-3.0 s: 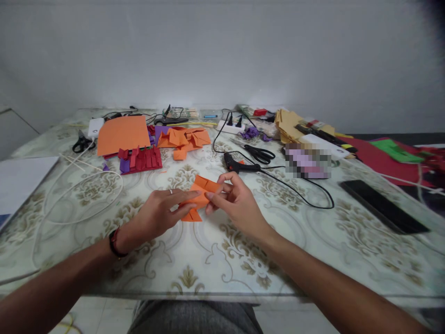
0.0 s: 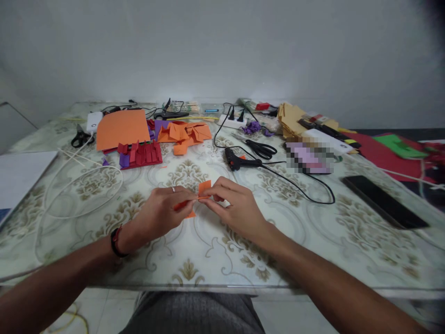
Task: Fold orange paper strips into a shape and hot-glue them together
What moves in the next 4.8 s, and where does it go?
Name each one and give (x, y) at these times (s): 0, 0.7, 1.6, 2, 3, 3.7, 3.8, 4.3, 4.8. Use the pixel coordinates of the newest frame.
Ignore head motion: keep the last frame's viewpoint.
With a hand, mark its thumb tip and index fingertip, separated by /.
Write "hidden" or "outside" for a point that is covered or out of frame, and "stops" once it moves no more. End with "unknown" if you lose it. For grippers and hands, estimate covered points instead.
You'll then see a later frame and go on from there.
folded orange paper strip: (197, 199) (195, 203) (193, 211) (197, 210) (194, 211) (193, 218) stops
left hand: (191, 201)/(198, 200) (192, 204)/(195, 211) (196, 204)/(190, 211) (194, 212)/(200, 201) (192, 204)/(193, 208) (192, 212)/(192, 219) stops
right hand: (201, 199)/(199, 199) (202, 203)/(200, 206) (206, 202)/(204, 201) (206, 201)/(207, 207) (202, 204)/(202, 211) (203, 212)/(206, 219) (206, 211)/(209, 216) (200, 209)/(201, 210) (199, 207)/(198, 212)

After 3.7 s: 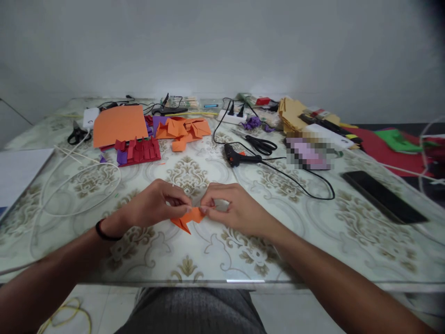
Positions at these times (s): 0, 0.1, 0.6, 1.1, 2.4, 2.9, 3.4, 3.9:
folded orange paper strip: (191, 215) (192, 214) (190, 216) (192, 215) (193, 210) (198, 210) (193, 216) (196, 214)
left hand: (190, 208)/(190, 215) (189, 208)/(189, 214) (192, 208)/(191, 214) (193, 206)/(192, 212) (191, 201)/(193, 205) (185, 202)/(179, 209) (193, 207)/(194, 209) (185, 208)/(189, 209)
right hand: (202, 209)/(205, 215) (204, 207)/(207, 213) (199, 206)/(199, 207) (197, 204)/(197, 209) (201, 200)/(201, 205) (208, 199)/(209, 204) (201, 207)/(200, 211) (202, 206)/(203, 210)

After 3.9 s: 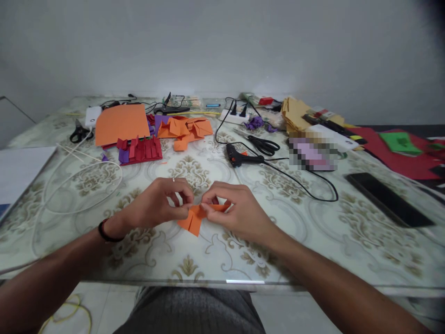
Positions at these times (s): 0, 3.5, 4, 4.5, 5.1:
folded orange paper strip: (197, 214) (190, 182) (191, 182) (201, 186) (196, 191)
left hand: (187, 208)/(191, 209) (186, 182)/(186, 180) (184, 186)/(186, 169) (177, 182)/(184, 184) (192, 208)/(198, 194)

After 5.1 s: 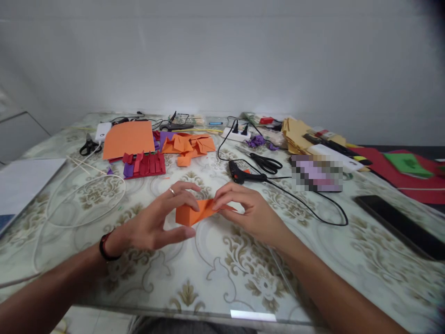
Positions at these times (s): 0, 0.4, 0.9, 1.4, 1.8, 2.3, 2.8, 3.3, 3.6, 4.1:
folded orange paper strip: (198, 211) (204, 207) (206, 204) (204, 198) (202, 204) (201, 213) (198, 205) (202, 205) (202, 201) (202, 196)
left hand: (193, 229)/(200, 214) (183, 209)/(196, 210) (194, 208)/(198, 202) (199, 213)/(195, 194) (195, 212)/(197, 213) (198, 215)/(197, 219) (190, 207)/(199, 206) (188, 202)/(198, 186) (198, 221)/(198, 210) (193, 209)/(195, 204)
right hand: (219, 208)/(213, 211) (225, 199)/(215, 204) (225, 200)/(214, 199) (213, 202)/(206, 192) (210, 200)/(221, 172) (203, 215)/(207, 215) (215, 207)/(217, 170) (211, 211)/(207, 206) (210, 210)/(206, 207) (213, 204)/(211, 202)

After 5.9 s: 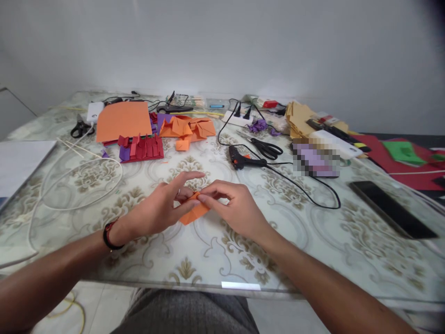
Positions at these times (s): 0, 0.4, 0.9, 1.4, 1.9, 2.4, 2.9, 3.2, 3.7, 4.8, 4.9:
folded orange paper strip: (195, 208) (205, 192) (208, 195) (204, 188) (207, 189) (200, 195) (198, 184) (193, 192) stops
right hand: (200, 195)/(197, 198) (213, 181)/(213, 185) (214, 180)/(214, 175) (217, 189)/(212, 184) (215, 200)/(211, 186) (211, 198)/(206, 194) (214, 193)/(210, 193) (206, 200)/(205, 201) (203, 199)/(204, 199) (202, 199)/(201, 203) (202, 199)/(202, 205)

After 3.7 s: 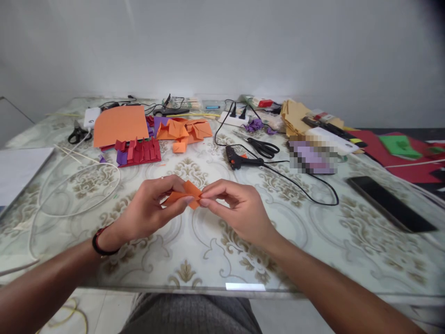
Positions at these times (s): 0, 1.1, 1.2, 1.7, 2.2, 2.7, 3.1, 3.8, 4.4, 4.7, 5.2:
folded orange paper strip: (188, 195) (186, 195) (187, 194) (187, 195) (190, 192) (195, 183) (191, 191) (193, 200) (193, 203) (194, 207) (194, 201)
right hand: (199, 201)/(201, 201) (198, 201)/(197, 205) (198, 201)/(199, 207) (200, 198)/(200, 206) (201, 197)/(204, 207) (213, 187)/(205, 187) (218, 194)/(202, 189) (199, 201)/(204, 211) (200, 204)/(199, 209) (197, 207)/(203, 216) (199, 203)/(208, 212)

